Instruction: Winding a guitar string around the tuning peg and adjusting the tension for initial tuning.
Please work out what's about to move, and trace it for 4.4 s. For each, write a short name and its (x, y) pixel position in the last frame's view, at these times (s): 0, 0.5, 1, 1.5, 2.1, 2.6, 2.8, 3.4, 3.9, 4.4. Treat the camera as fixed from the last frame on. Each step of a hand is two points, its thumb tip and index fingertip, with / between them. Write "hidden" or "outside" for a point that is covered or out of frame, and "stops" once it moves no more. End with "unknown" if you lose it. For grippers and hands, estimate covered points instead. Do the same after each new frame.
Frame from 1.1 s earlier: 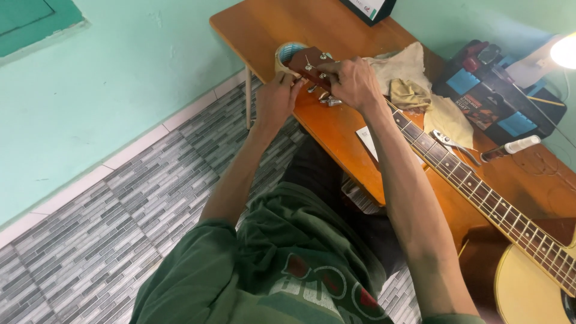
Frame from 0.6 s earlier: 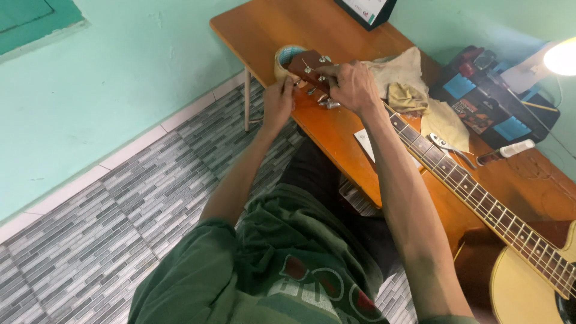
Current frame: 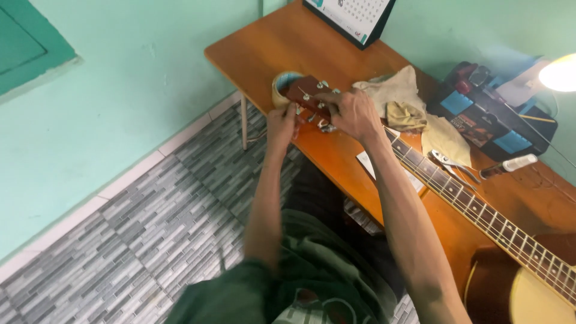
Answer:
left hand: (294, 101)/(299, 120) (304, 104)/(297, 101) (294, 105)/(297, 125) (298, 109)/(295, 108) (300, 107)/(294, 105) (291, 105)/(302, 119) (298, 106)/(292, 104) (293, 103)/(300, 118) (297, 105)/(294, 112) (299, 105)/(290, 113)
right hand: (331, 111)/(329, 111) (330, 101)/(328, 108) (331, 104)/(323, 108) (332, 103)/(319, 101) (330, 103)/(325, 110) (331, 104)/(316, 100) stops

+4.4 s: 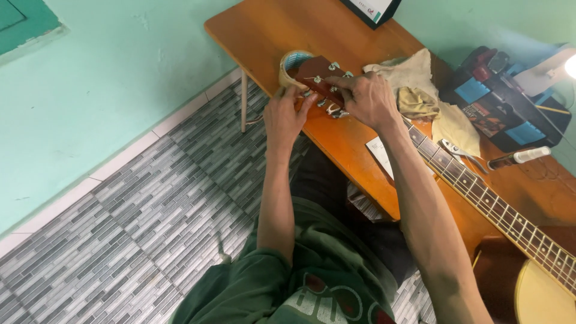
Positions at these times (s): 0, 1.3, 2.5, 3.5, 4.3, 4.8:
metal guitar string: (322, 81) (322, 82) (322, 81) (323, 82) (323, 82) (342, 82)
left hand: (313, 91)/(301, 99) (302, 87)/(312, 104) (310, 94)/(305, 93) (302, 87)/(309, 106) (307, 88)/(303, 104) (309, 89)/(307, 99)
right hand: (345, 89)/(330, 84) (345, 92)/(336, 95) (343, 90)/(341, 98) (343, 90)/(340, 98) (344, 90)/(328, 85) (359, 88)/(354, 78)

